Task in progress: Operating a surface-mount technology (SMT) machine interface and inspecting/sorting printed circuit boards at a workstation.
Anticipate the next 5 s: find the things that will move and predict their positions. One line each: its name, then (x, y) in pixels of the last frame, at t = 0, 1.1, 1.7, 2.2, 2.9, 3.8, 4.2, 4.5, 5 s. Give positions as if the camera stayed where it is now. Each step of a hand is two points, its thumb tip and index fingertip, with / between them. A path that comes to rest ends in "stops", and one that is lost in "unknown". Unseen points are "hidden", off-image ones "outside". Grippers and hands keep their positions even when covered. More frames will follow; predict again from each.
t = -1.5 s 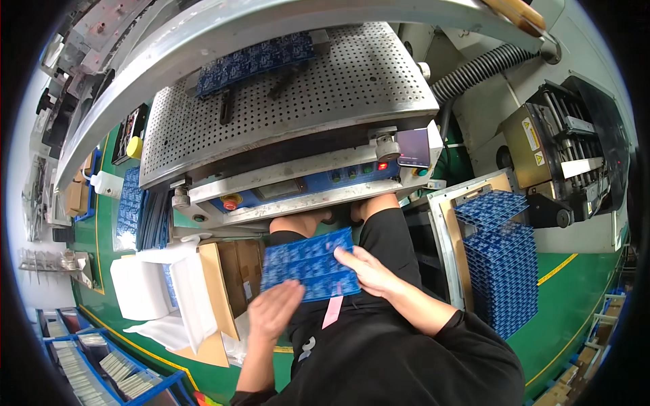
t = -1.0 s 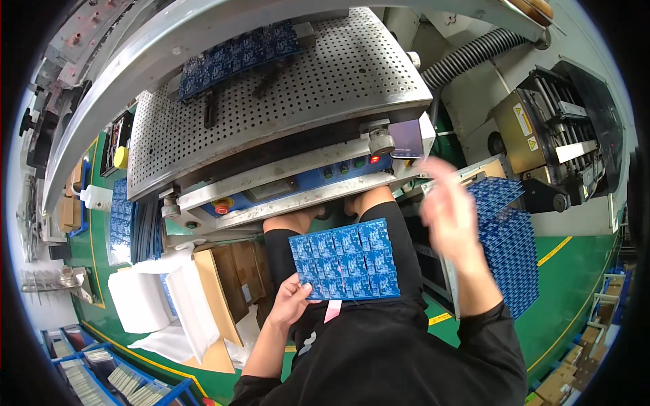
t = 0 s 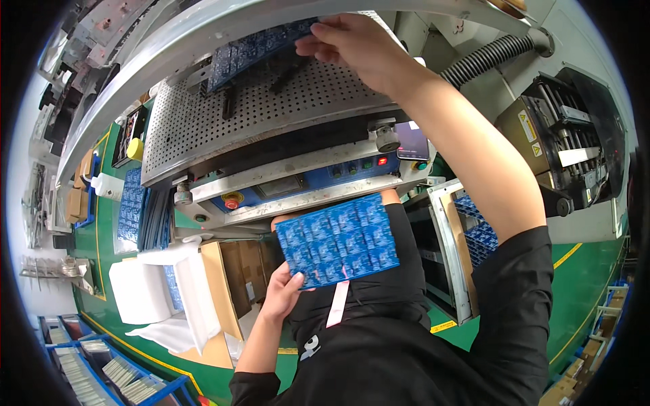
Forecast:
blue circuit board panel: (337, 242) (258, 130) (250, 54) (253, 58) (258, 49) (252, 54) stops
blue circuit board panel: (262, 50) (384, 89) (384, 89) (384, 89) (384, 89) (384, 89) (408, 83) (409, 203) (355, 285)
left hand: (299, 274)/(303, 260) (181, 187)/(185, 162) (217, 70)/(191, 87) (223, 79)/(192, 96) (218, 80)/(189, 88) (283, 282)/(281, 276) (345, 279)/(344, 270) (320, 264)/(333, 258) (285, 308)/(310, 296)
right hand: (312, 28)/(310, 34) (413, 73)/(388, 52) (285, 47)/(315, 39) (285, 54)/(313, 22) (281, 52)/(301, 17) (475, 112)/(463, 100) (483, 108)/(468, 100) (494, 213)/(477, 196) (418, 258)/(400, 249)

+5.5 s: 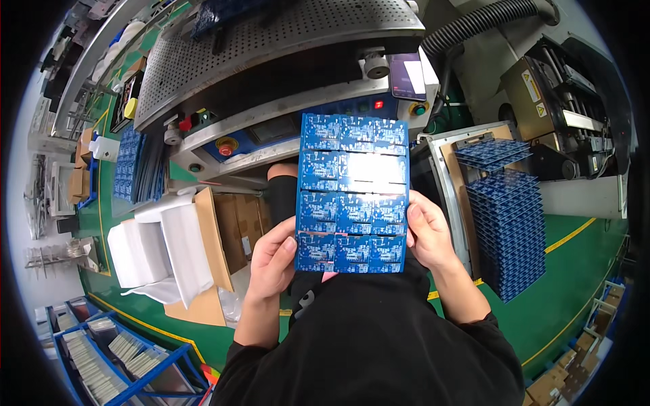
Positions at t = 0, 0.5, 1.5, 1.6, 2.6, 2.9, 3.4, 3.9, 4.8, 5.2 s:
blue circuit board panel: (352, 193) (354, 195) (355, 196) (355, 196) (353, 196) (341, 189) (390, 195) (521, 222) (500, 162) (493, 155)
left hand: (290, 241)/(310, 214) (277, 249)/(304, 215) (271, 251)/(301, 217) (270, 251)/(301, 217) (271, 249)/(303, 220) (266, 243)/(293, 217) (333, 209)/(356, 203) (332, 176)/(342, 177) (324, 171)/(331, 168) (326, 172)/(332, 167)
right hand: (411, 205)/(385, 195) (423, 196)/(387, 195) (429, 199)/(392, 195) (428, 199)/(391, 195) (427, 203)/(390, 199) (412, 214)/(379, 209) (437, 219)/(415, 217) (539, 247)/(526, 258) (506, 160)/(500, 169) (503, 159)/(499, 170)

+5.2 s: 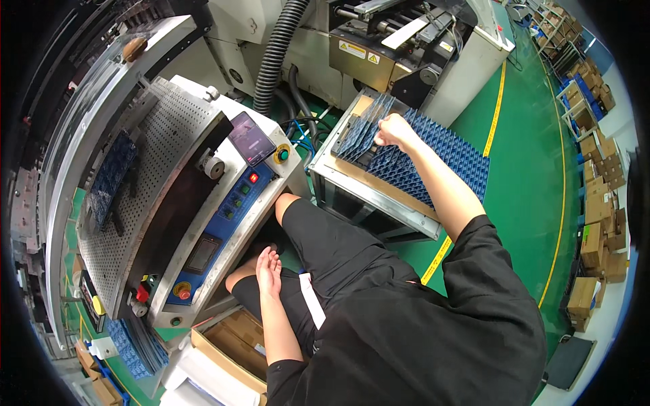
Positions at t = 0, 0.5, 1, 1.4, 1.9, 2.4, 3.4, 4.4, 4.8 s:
blue circuit board panel: hidden hidden hidden hidden hidden (390, 127) (352, 149) (281, 213) (276, 215)
left hand: (269, 253)/(270, 246) (275, 254)/(276, 248) (272, 257)/(274, 252) (283, 251)/(285, 248) (288, 251)/(290, 249) (290, 250)/(291, 248) (304, 234)/(309, 225) (284, 266)/(288, 237) (268, 260)/(281, 229)
right hand: (381, 126)/(384, 137) (373, 101)/(364, 103) (272, 179)/(291, 158) (344, 155)/(339, 146) (403, 140)/(413, 140) (392, 134)/(401, 140) (419, 146)/(416, 162) (365, 198)/(353, 217) (358, 188)/(340, 208)

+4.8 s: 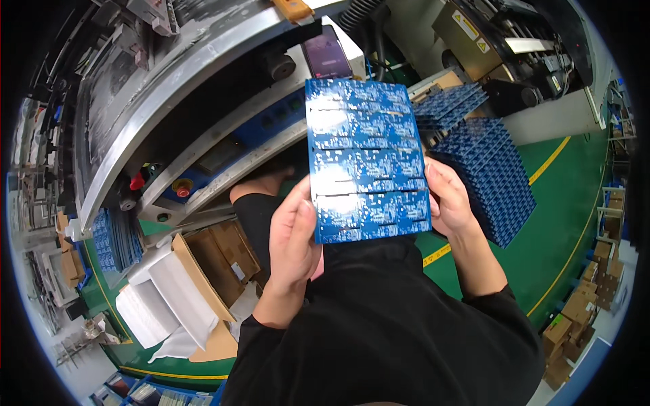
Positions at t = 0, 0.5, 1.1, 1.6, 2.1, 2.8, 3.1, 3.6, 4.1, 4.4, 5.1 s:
blue circuit board panel: (368, 160) (373, 159) (402, 152) (531, 37) (517, 22) (530, 31) (528, 24) stops
blue circuit board panel: hidden hidden hidden hidden hidden hidden hidden hidden (105, 239) (132, 259) (298, 198)
left hand: (307, 199)/(328, 165) (298, 212)/(322, 178) (326, 181)/(343, 170) (294, 180)/(298, 175) (298, 181)/(301, 179) (300, 178)/(303, 175) (298, 182)/(299, 176) (114, 252)/(107, 244) (122, 265)/(112, 257) (141, 311)/(132, 300) (282, 239)/(285, 227)
right hand: (430, 161)/(399, 171) (433, 178)/(402, 185) (440, 184)/(419, 192) (546, 83)/(531, 78) (528, 61)/(516, 60) (537, 67)/(521, 54) (406, 98)/(376, 108) (309, 191)/(303, 194) (314, 191)/(307, 195) (315, 185)/(305, 192) (325, 168)/(314, 160)

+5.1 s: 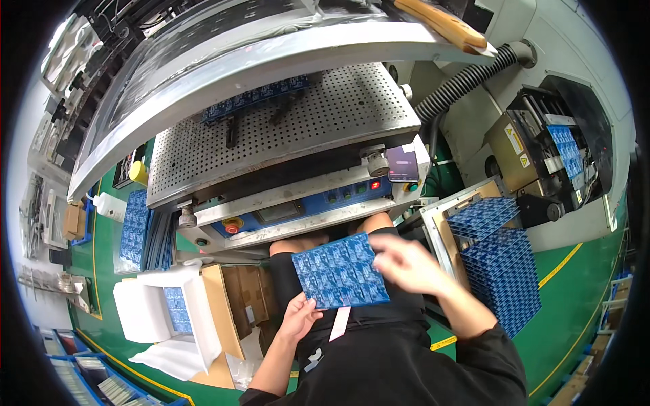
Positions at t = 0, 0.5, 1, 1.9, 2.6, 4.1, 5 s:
blue circuit board panel: (256, 97) (256, 97) (256, 91) (370, 115) (371, 124) stops
blue circuit board panel: (339, 272) (337, 267) (337, 265) (338, 267) (275, 124) (264, 101) (262, 86)
left hand: (312, 303)/(318, 293) (314, 296)/(318, 286) (313, 294)/(317, 283) (310, 294)/(315, 283) (205, 172)/(208, 161) (218, 107)/(201, 99) (214, 196)/(205, 187)
right hand: (381, 258)/(373, 248) (310, 98)/(319, 88) (302, 65)/(307, 69) (444, 129)/(435, 130) (343, 107)/(342, 106) (288, 85)/(295, 65) (429, 85)/(430, 69)

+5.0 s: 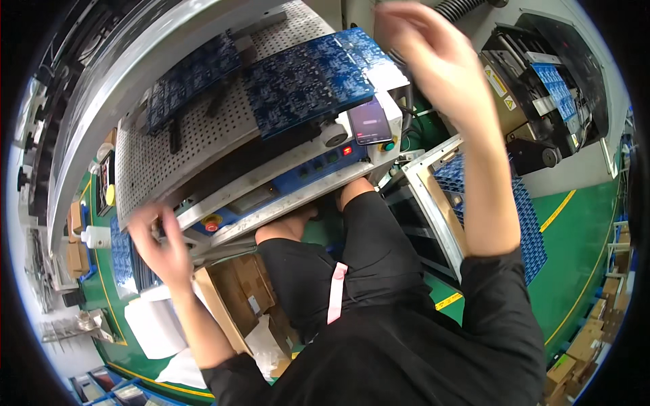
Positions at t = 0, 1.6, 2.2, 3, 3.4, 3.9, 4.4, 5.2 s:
blue circuit board panel: (320, 79) (363, 264) (353, 272) (346, 291) (460, 243) (525, 203) (483, 173) (474, 171)
left hand: (173, 208)/(162, 202) (314, 286)/(329, 255) (307, 326)/(304, 277) (291, 352)/(291, 296) (359, 241)/(364, 225) (359, 198)/(363, 193) (323, 236)/(325, 234) (324, 235)/(325, 232)
right hand: (370, 29)/(373, 13) (418, 218)/(407, 218) (409, 243)/(382, 252) (416, 294)/(384, 293) (494, 252)/(488, 265) (535, 207)/(525, 225) (487, 170)/(478, 184) (483, 170)/(476, 183)

